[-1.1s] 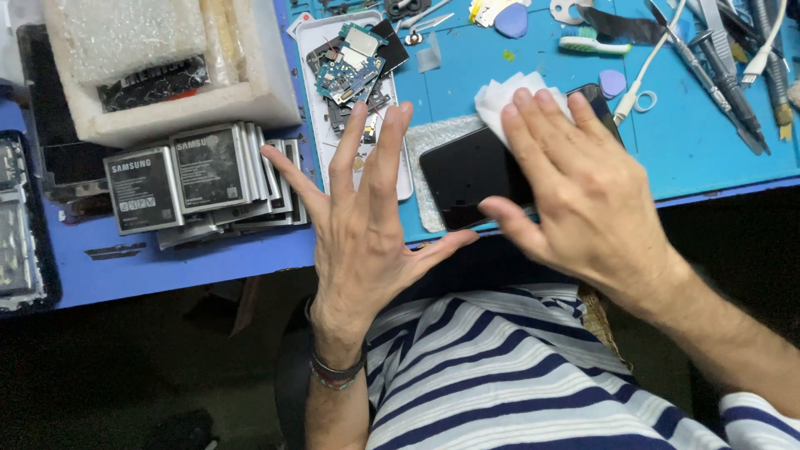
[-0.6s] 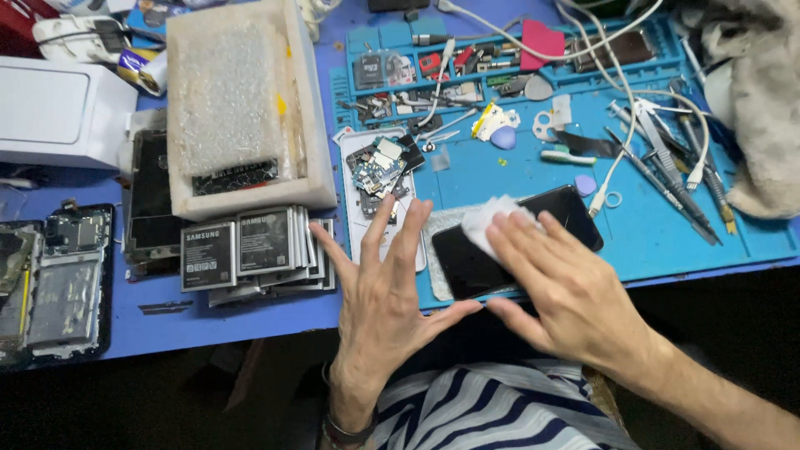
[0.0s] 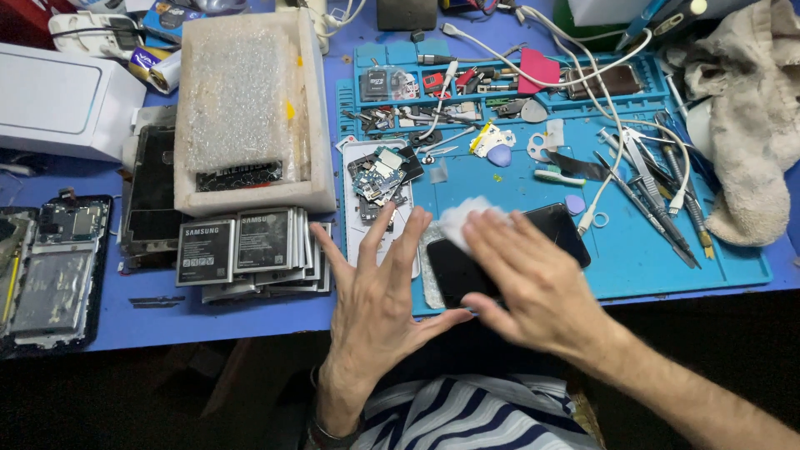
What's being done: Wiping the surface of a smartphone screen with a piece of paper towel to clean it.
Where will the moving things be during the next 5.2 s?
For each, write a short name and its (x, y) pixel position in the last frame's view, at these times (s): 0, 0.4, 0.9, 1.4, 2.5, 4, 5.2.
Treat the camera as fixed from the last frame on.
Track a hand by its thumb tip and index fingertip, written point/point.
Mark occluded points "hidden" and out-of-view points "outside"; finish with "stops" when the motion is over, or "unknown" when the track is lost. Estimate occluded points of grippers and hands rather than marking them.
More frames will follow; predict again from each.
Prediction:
white paper towel: (469, 221) (460, 270) (454, 266) (518, 215) (563, 199) (520, 256) (453, 263)
right hand: (468, 315)/(467, 241) (465, 352)/(465, 270) (472, 343)/(471, 264) (509, 297)/(517, 229) (512, 291)/(530, 221) (510, 331)/(524, 260) (455, 348)/(463, 269)

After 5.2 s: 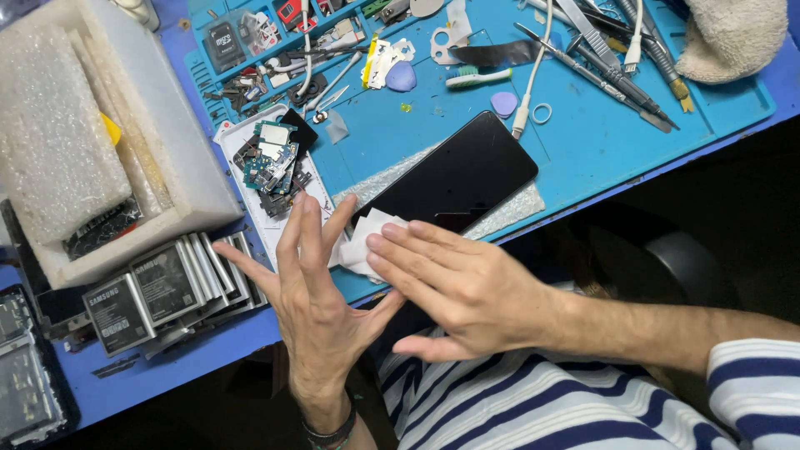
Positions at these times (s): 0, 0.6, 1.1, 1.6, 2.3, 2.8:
white paper towel: (370, 243) (371, 193) (422, 192) (491, 168) (164, 70) (154, 89)
left hand: (417, 274)/(307, 206) (419, 283)/(310, 209) (433, 280)/(308, 213) (425, 299)/(318, 209) (377, 271)/(339, 237) (405, 275)/(348, 226)
right hand: (401, 334)/(386, 244) (387, 293)/(383, 201) (454, 278)/(447, 189) (516, 194)/(509, 171) (235, 21)/(221, 37) outside

